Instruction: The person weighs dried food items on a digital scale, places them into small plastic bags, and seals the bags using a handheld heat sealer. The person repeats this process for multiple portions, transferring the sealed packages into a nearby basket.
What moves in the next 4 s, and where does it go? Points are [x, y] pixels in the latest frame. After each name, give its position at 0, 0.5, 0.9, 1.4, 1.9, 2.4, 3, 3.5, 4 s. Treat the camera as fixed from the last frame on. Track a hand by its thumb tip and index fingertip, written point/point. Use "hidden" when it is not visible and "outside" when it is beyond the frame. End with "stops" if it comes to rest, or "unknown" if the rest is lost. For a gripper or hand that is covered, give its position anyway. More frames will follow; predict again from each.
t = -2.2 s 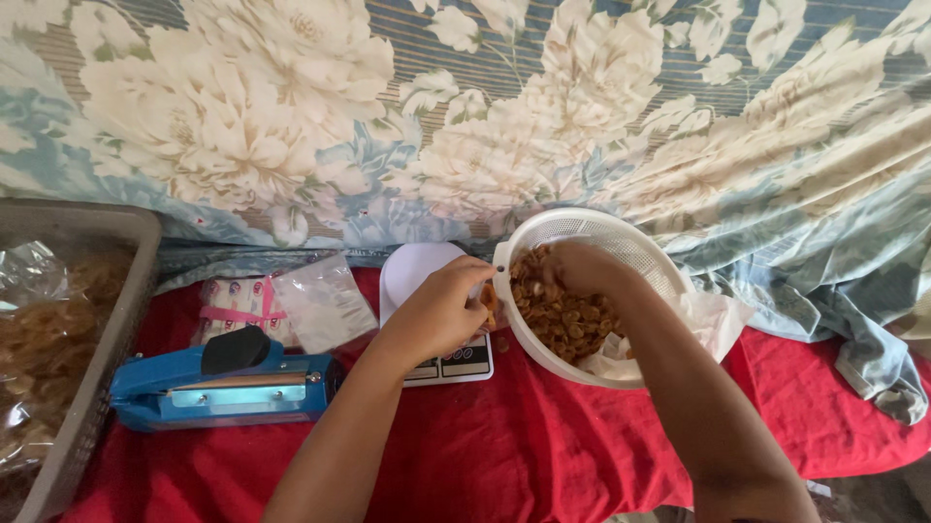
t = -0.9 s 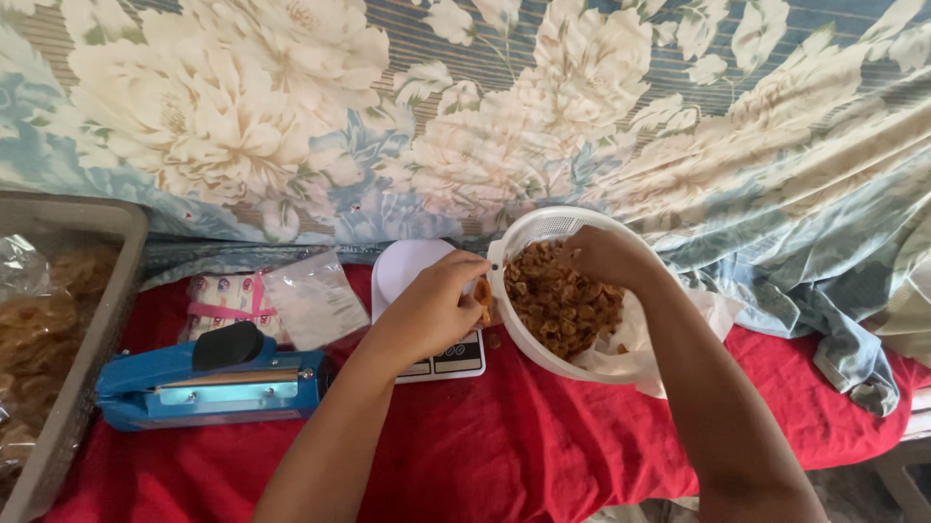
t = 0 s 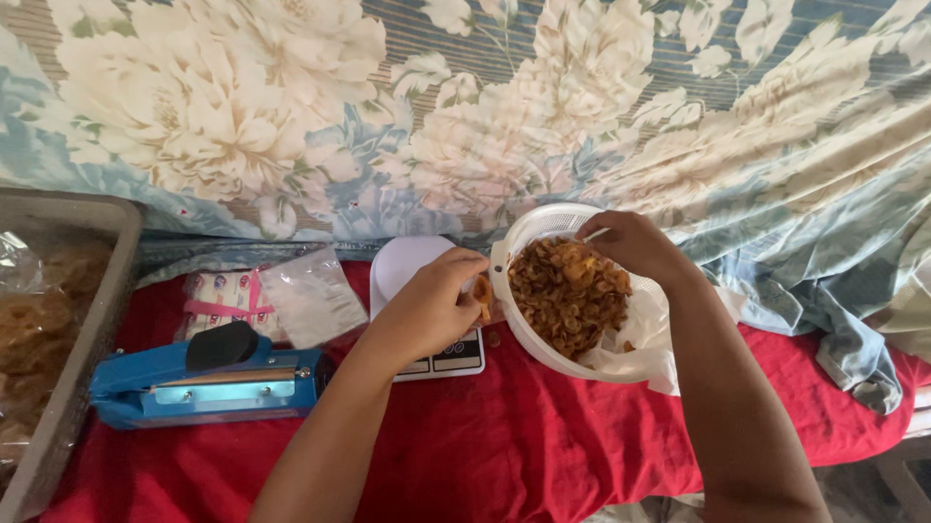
small clear plastic bag of dried chips: [482, 296] [481, 295] [485, 301] [481, 294] [479, 291] [478, 289] [474, 292] [482, 299] [484, 253]
left hand: [475, 301]/[489, 259] [473, 297]/[488, 263] [481, 300]/[491, 265] [474, 294]/[490, 259] [470, 295]/[484, 263] [470, 294]/[482, 260] [467, 291]/[486, 251] [470, 303]/[486, 264] [467, 259]/[484, 216]
right hand: [589, 246]/[581, 238] [565, 259]/[560, 252] [564, 245]/[557, 233] [553, 266]/[550, 254] [559, 271]/[559, 245] [532, 295]/[537, 246] [579, 287]/[559, 256] [570, 306]/[548, 282] [566, 272]/[562, 272]

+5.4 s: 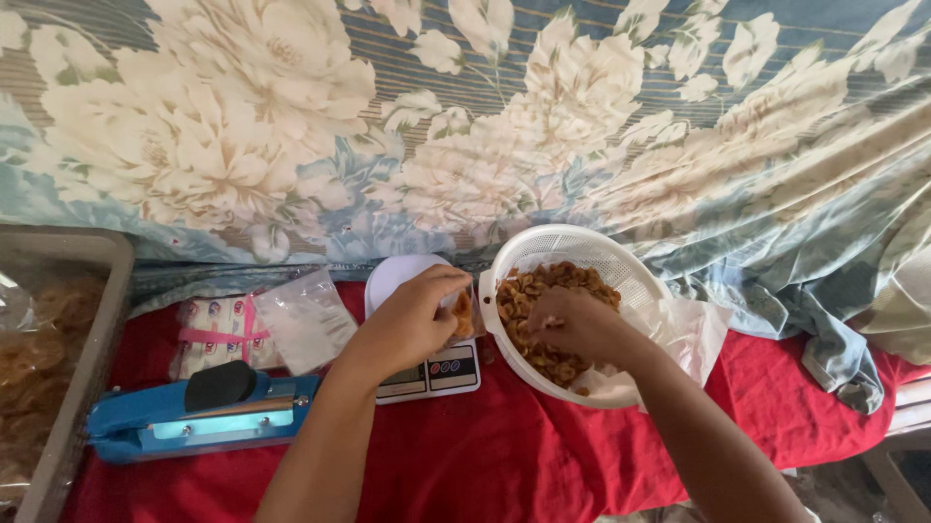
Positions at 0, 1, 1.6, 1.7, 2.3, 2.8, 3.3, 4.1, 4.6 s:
right hand: [533, 336]/[532, 331] [564, 319]/[550, 295] [562, 279]/[557, 274] [546, 280]/[543, 273] [548, 351]/[516, 304] [522, 308]/[525, 296] [552, 310]/[539, 282] [547, 309]/[543, 302] [560, 327]/[557, 326]

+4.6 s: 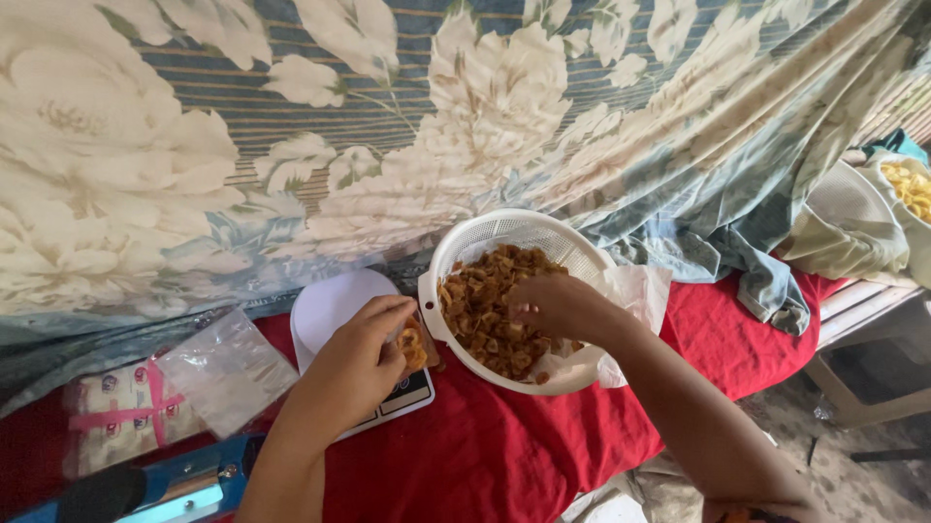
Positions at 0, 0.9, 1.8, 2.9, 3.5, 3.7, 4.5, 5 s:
small clear plastic bag of dried chips: [412, 346] [419, 340] [426, 341] [396, 335] [350, 304] [355, 315] [338, 324] [332, 328]
left hand: [394, 345]/[412, 303] [403, 337]/[421, 300] [434, 340]/[433, 304] [382, 328]/[404, 306] [327, 304]/[341, 288] [323, 329]/[352, 310] [337, 355]/[353, 317] [332, 335]/[327, 297]
right hand: [519, 321]/[515, 320] [516, 311]/[507, 303] [440, 338]/[436, 330] [445, 328]/[416, 318] [397, 298]/[383, 297] [397, 315]/[375, 316] [417, 385]/[391, 377] [420, 421]/[383, 399]

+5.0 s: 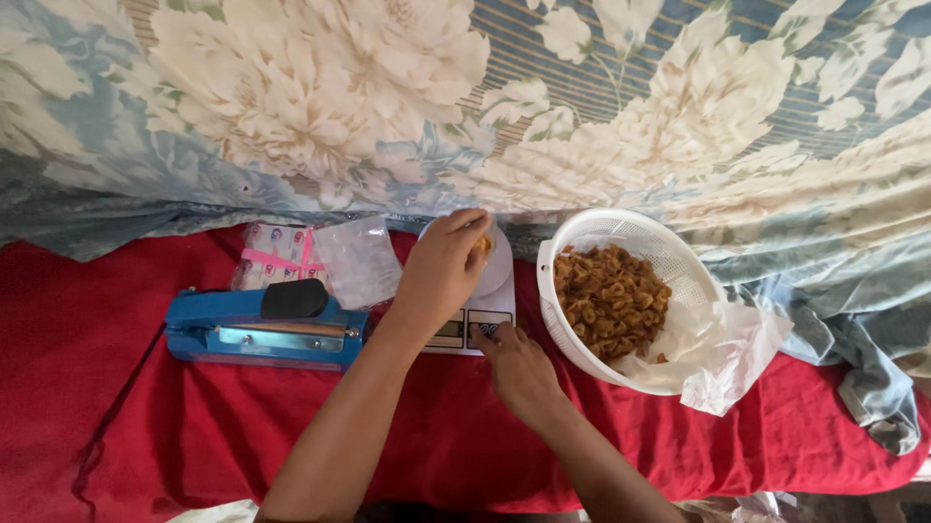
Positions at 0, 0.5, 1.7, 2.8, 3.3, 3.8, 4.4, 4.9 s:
small clear plastic bag of dried chips: [482, 244] [491, 263] [489, 255] [479, 258] [491, 256] [488, 252] [479, 247] [484, 257]
left hand: [478, 250]/[489, 217] [489, 249]/[497, 224] [481, 264]/[480, 265] [443, 297]/[469, 281] [452, 299]/[474, 281] [450, 292]/[480, 271] [462, 283]/[472, 258] [469, 285]/[485, 261]
right hand: [500, 360]/[475, 330] [516, 319]/[496, 295] [534, 298]/[519, 275] [493, 307]/[477, 275] [506, 309]/[496, 276] [495, 305]/[486, 273] [486, 276]/[483, 258] [568, 277]/[577, 275]

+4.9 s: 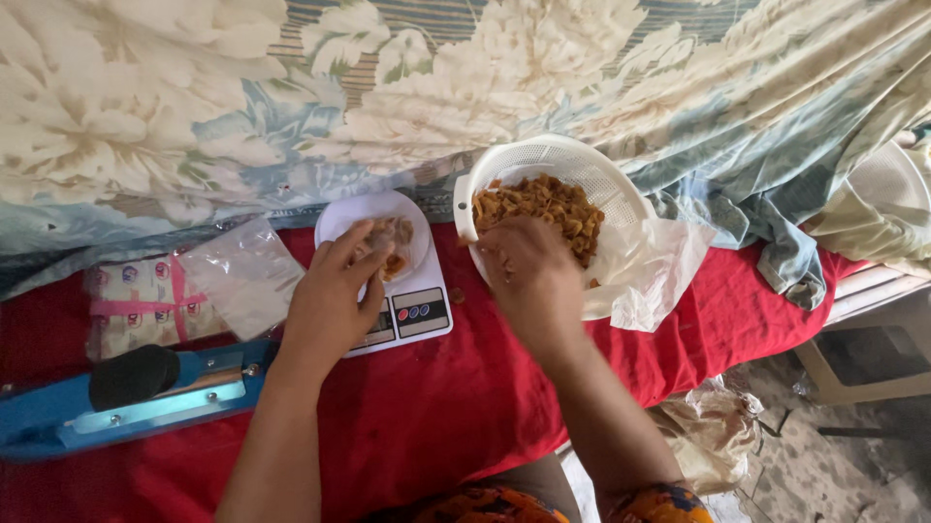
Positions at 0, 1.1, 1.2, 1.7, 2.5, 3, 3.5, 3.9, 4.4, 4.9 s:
small clear plastic bag of dried chips: [386, 244] [385, 249] [384, 248] [384, 250] [385, 260] stops
left hand: [377, 279]/[388, 248] [373, 284]/[386, 264] [373, 281]/[383, 264] [371, 276]/[377, 259] [375, 296]/[385, 279] [374, 298]/[383, 286] [373, 297]/[380, 285] [370, 307]/[384, 291] [374, 320]/[392, 304] [370, 321]/[390, 307]
right hand: [479, 248]/[488, 242] [394, 289]/[389, 267] [390, 289]/[387, 265] [386, 288]/[383, 255] [538, 232]/[537, 214] [391, 309]/[379, 281] [386, 309]/[379, 285] [445, 289]/[451, 278] [400, 357]/[389, 329] [401, 345]/[401, 330]

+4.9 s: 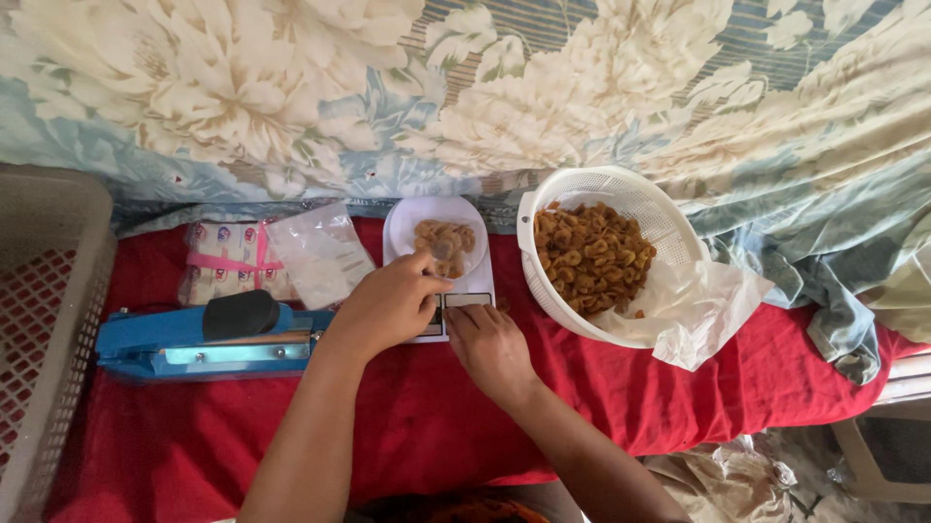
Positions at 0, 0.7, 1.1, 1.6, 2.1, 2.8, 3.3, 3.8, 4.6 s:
small clear plastic bag of dried chips: [444, 248] [441, 247] [439, 246] [465, 266] [455, 237] [448, 243] stops
left hand: [428, 299]/[446, 290] [416, 319]/[441, 302] [410, 295]/[414, 287] [421, 275]/[422, 271] [415, 266]/[423, 228] [433, 298]/[460, 272] [431, 292]/[450, 277] [431, 297]/[454, 276] [425, 295]/[444, 271]
right hand: [450, 328]/[451, 314] [523, 288]/[522, 268] [476, 292]/[468, 276] [513, 284]/[509, 281] [488, 245]/[486, 213] [522, 285]/[505, 274] [528, 284]/[515, 274] [605, 241]/[598, 233] [549, 294]/[536, 286]

